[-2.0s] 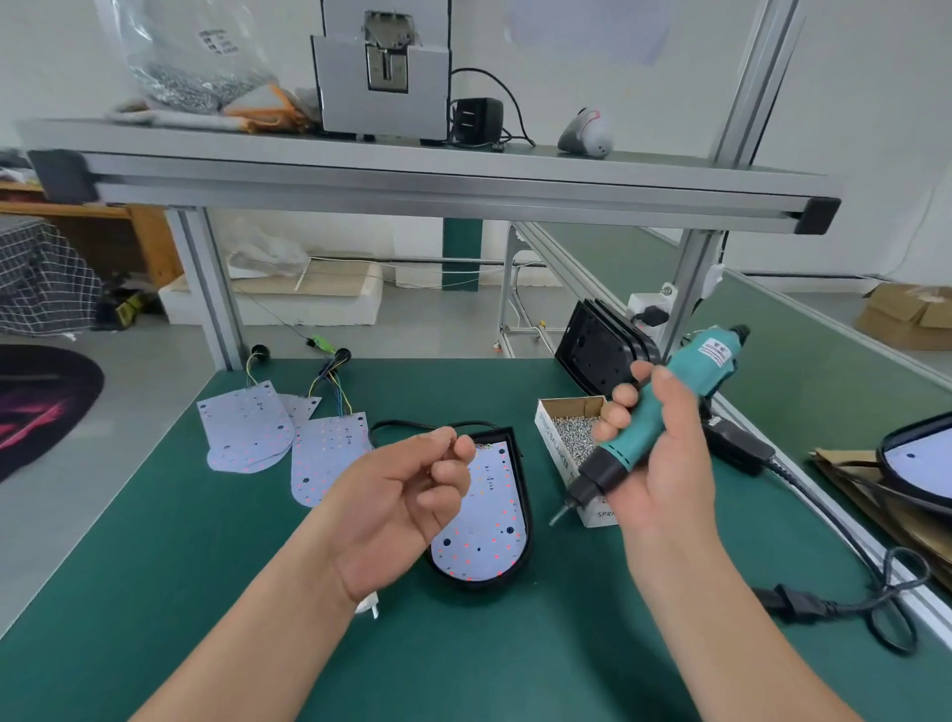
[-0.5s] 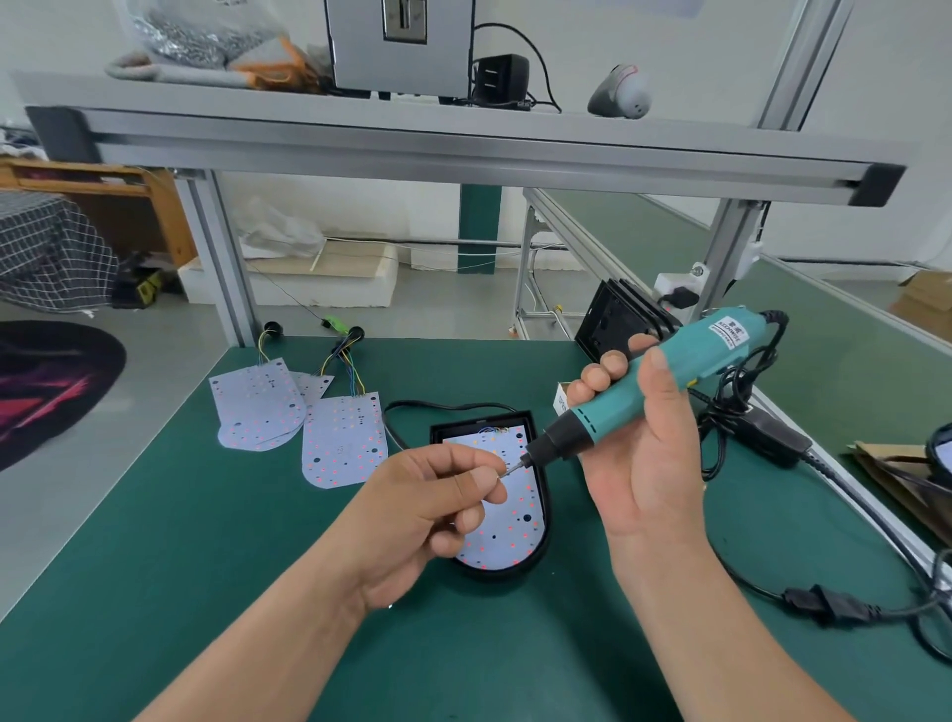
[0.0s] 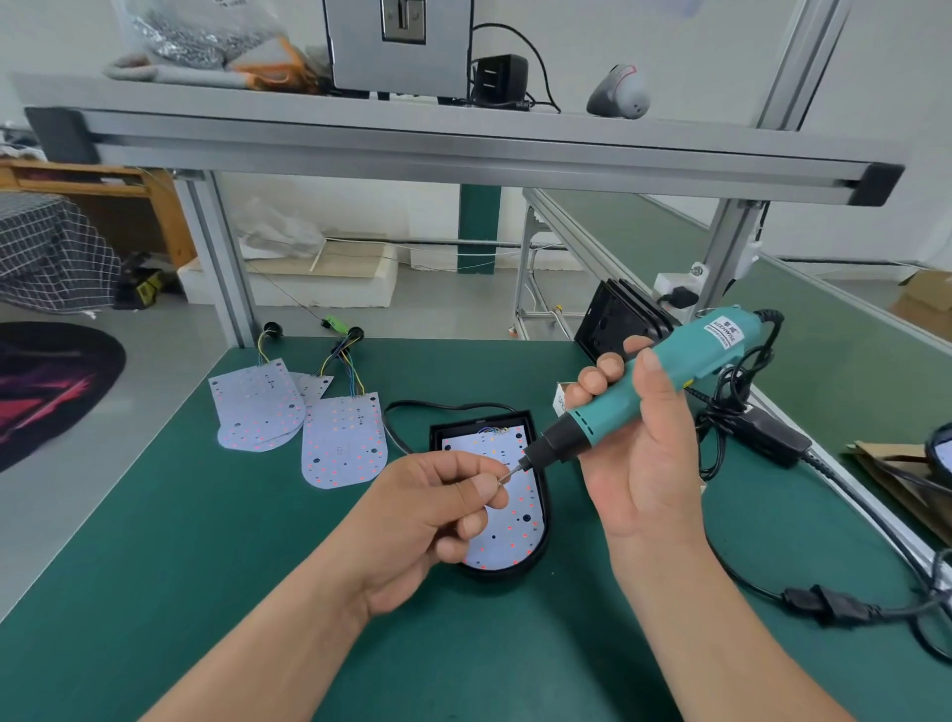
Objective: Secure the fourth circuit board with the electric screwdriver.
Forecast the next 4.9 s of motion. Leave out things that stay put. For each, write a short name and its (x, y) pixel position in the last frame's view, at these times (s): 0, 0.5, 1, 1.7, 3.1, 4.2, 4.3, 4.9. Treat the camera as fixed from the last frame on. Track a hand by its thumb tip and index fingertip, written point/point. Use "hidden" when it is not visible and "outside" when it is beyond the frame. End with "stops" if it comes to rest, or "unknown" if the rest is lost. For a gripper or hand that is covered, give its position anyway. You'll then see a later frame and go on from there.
teal electric screwdriver: (641, 387) (634, 385) (630, 401) (626, 404) (597, 403) (516, 411) (521, 411) (533, 422)
small silver screw: (503, 481) (503, 479) (508, 483) (508, 488) (503, 524) hidden hidden hidden
left hand: (494, 490)/(503, 488) (490, 489)/(499, 481) (490, 482)/(502, 480) (495, 495)/(496, 476) (484, 488)/(441, 482) (460, 482)/(453, 495) (463, 483)/(454, 495) (471, 481)/(460, 486)
right hand: (634, 355)/(625, 348) (624, 354)/(619, 348) (614, 363)/(616, 370) (608, 367)/(612, 374) (561, 389)/(569, 377) (470, 434)/(472, 417) (474, 433)/(472, 400) (475, 452)/(473, 398)

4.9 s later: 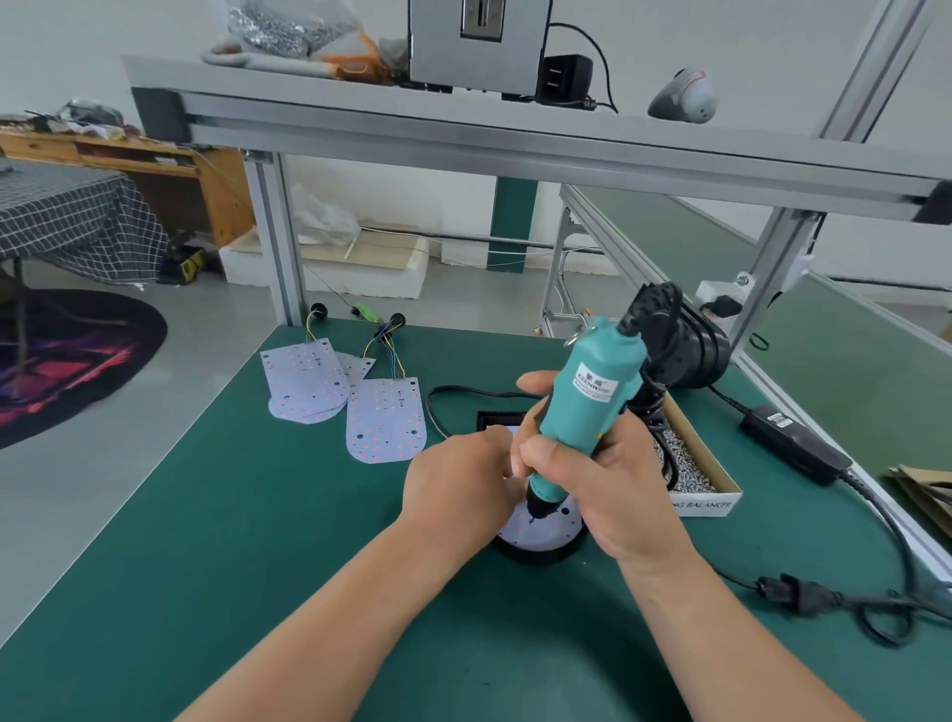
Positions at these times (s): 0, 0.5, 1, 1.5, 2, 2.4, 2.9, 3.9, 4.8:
teal electric screwdriver: (583, 412) (620, 384) (677, 399) (702, 398) (698, 398) (693, 398) (683, 393) (706, 400) (722, 395)
small silver screw: hidden hidden hidden (557, 466) (555, 469) (550, 472) (547, 474) (566, 458) (576, 457)
left hand: (510, 467)/(499, 471) (507, 470)/(498, 464) (491, 439)/(508, 430) (533, 469)/(554, 457) (537, 477)/(552, 461) (534, 483)/(547, 467) (528, 481)/(547, 463) (531, 473)/(478, 461) (510, 480)/(478, 469)
right hand: (525, 436)/(526, 385) (573, 379)/(566, 347) (679, 358)/(655, 354) (707, 357)/(685, 355) (697, 359)/(677, 357) (690, 359)/(673, 358) (672, 358)/(659, 356) (708, 359)/(690, 366) (698, 360)/(705, 368)

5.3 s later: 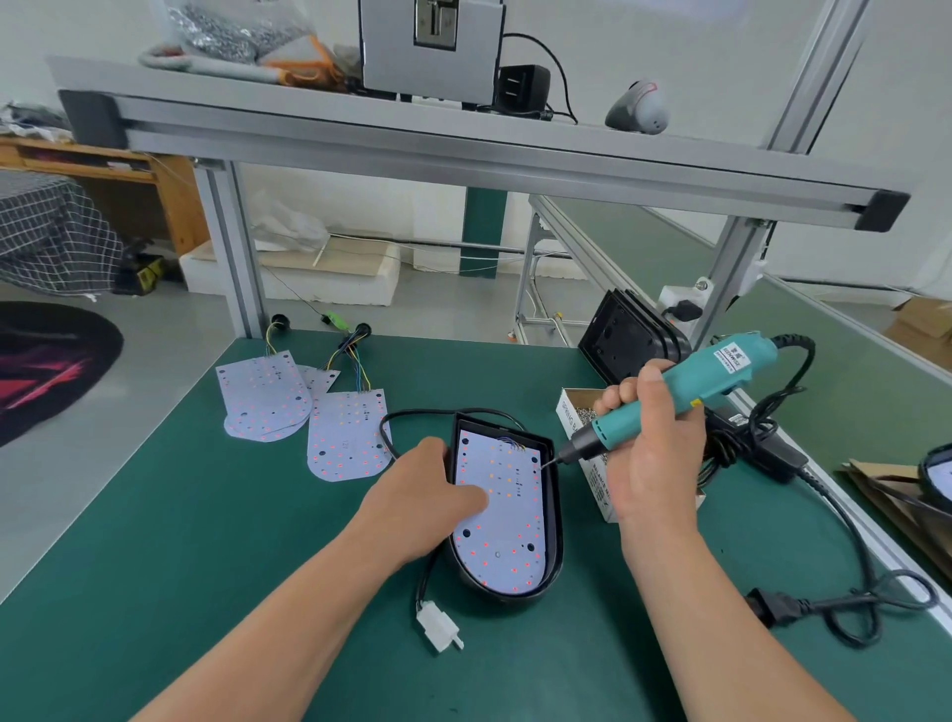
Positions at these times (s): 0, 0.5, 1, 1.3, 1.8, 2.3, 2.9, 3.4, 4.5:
teal electric screwdriver: (666, 397) (655, 392) (630, 384) (636, 388) (702, 399) (751, 440) (771, 443) (770, 445) (701, 413)
left hand: (475, 492)/(445, 480) (473, 492)/(445, 479) (476, 493)/(448, 479) (474, 494)/(447, 481) (478, 489)/(446, 485) (464, 450)/(438, 421) (637, 472)/(638, 477) (634, 474)/(619, 485) (485, 473)/(499, 463)
right hand: (638, 369)/(645, 375) (624, 371)/(631, 367) (584, 377)/(595, 373) (595, 383)/(601, 366) (693, 360)/(676, 365) (757, 394)/(731, 404) (771, 404)/(753, 406) (771, 407)/(753, 407) (697, 370)/(672, 371)

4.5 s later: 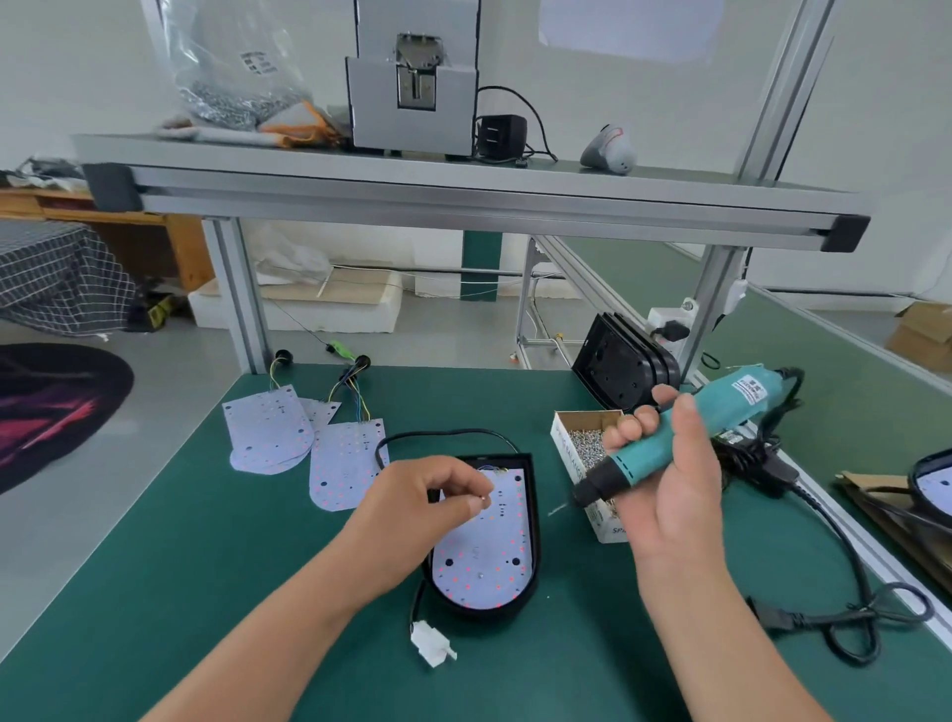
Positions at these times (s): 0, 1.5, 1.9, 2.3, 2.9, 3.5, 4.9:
teal electric screwdriver: (680, 433) (625, 425) (615, 424) (615, 433) (600, 416) (558, 397) (474, 375)
small silver screw: (486, 499) (496, 515) (493, 516) (493, 515) (488, 493) (458, 483) hidden
left hand: (478, 498)/(490, 488) (492, 518)/(489, 502) (487, 519)/(487, 505) (484, 518)/(493, 496) (454, 512)/(418, 525) (455, 511)/(418, 517) (453, 510)/(419, 513)
right hand: (673, 393)/(651, 393) (608, 390)/(597, 394) (598, 393)/(589, 396) (610, 396)/(591, 401) (589, 381)/(584, 389) (537, 368)/(544, 379) (440, 375)/(445, 369)

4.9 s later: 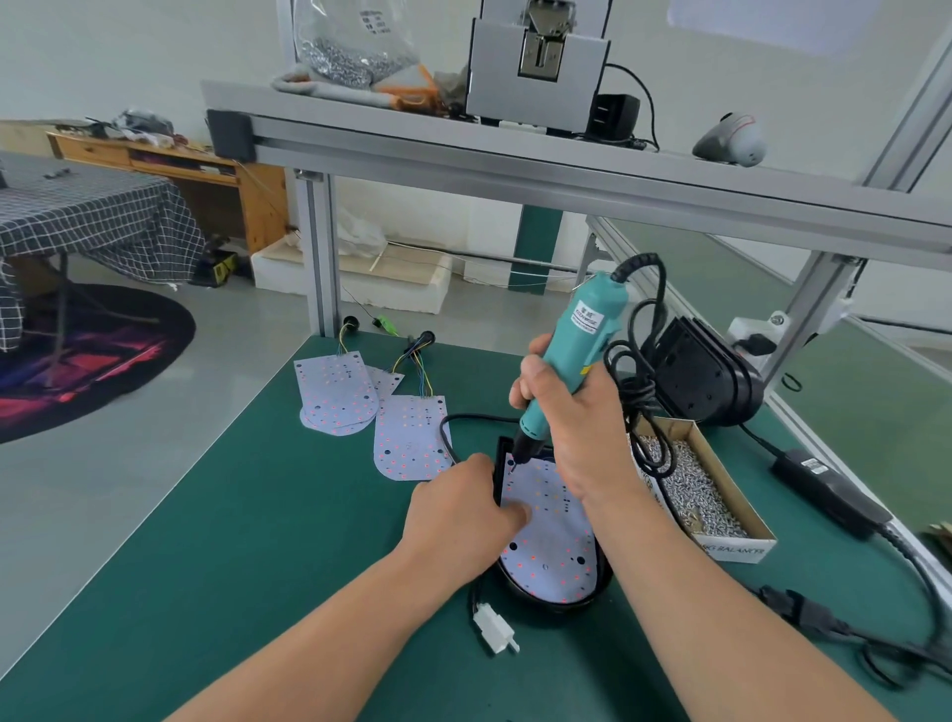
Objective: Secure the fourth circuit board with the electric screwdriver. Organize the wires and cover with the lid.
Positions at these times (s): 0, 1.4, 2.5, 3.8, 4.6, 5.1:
teal electric screwdriver: (570, 362) (746, 456) (846, 565) (870, 588) stops
black housing with white circuit board: (549, 524) (545, 524) (545, 524) (570, 525) (578, 529) (669, 501)
left hand: (518, 497)/(485, 495) (519, 498)/(482, 498) (519, 490)/(480, 500) (487, 472)/(479, 481) (495, 482)/(523, 478) (517, 469)/(513, 468)
right hand: (528, 358)/(534, 352) (731, 418)/(700, 412) (807, 532)/(834, 503) (619, 535)/(607, 521) (616, 543)/(600, 507) (714, 520)/(702, 475)

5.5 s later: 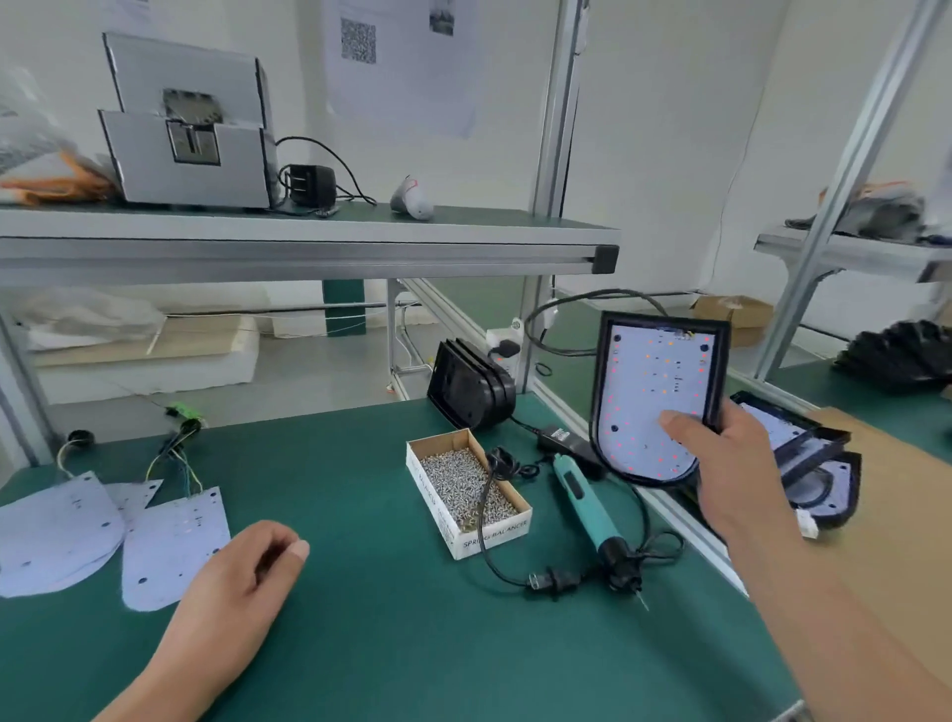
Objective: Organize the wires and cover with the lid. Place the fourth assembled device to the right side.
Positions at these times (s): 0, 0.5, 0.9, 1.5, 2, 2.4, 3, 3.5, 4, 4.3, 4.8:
black housing with white circuit board: (656, 397) (776, 402) (808, 420) (778, 424) (778, 424) (778, 424) hidden hidden hidden hidden hidden
empty black plastic housing: (460, 386) (460, 386) (460, 386) (460, 386) (460, 386) (460, 386) (456, 386) (423, 373) (345, 503) (336, 544) (322, 567)
white circuit board with wires: (48, 529) (48, 529) (48, 529) (48, 529) (48, 529) (48, 529) (48, 529) (48, 529) (48, 529) (63, 527) (77, 530)
left hand: (300, 550)/(298, 552) (304, 550)/(302, 553) (306, 552)/(307, 555) (306, 547)/(308, 553) (305, 542)/(298, 558) (304, 539)/(292, 560) (299, 537)/(288, 564) (283, 532)/(278, 562) (153, 524)/(167, 533) (95, 550)/(41, 548) (93, 556)/(76, 554)
right hand: (662, 418)/(663, 392) (776, 420)/(781, 402) (803, 419)/(862, 413) (770, 414)/(837, 390) (663, 417)/(667, 405) (496, 408)/(484, 389) (511, 409)/(495, 410) (457, 416)/(454, 414) (375, 557)/(381, 543) (350, 599)/(356, 578) (342, 629)/(352, 607)

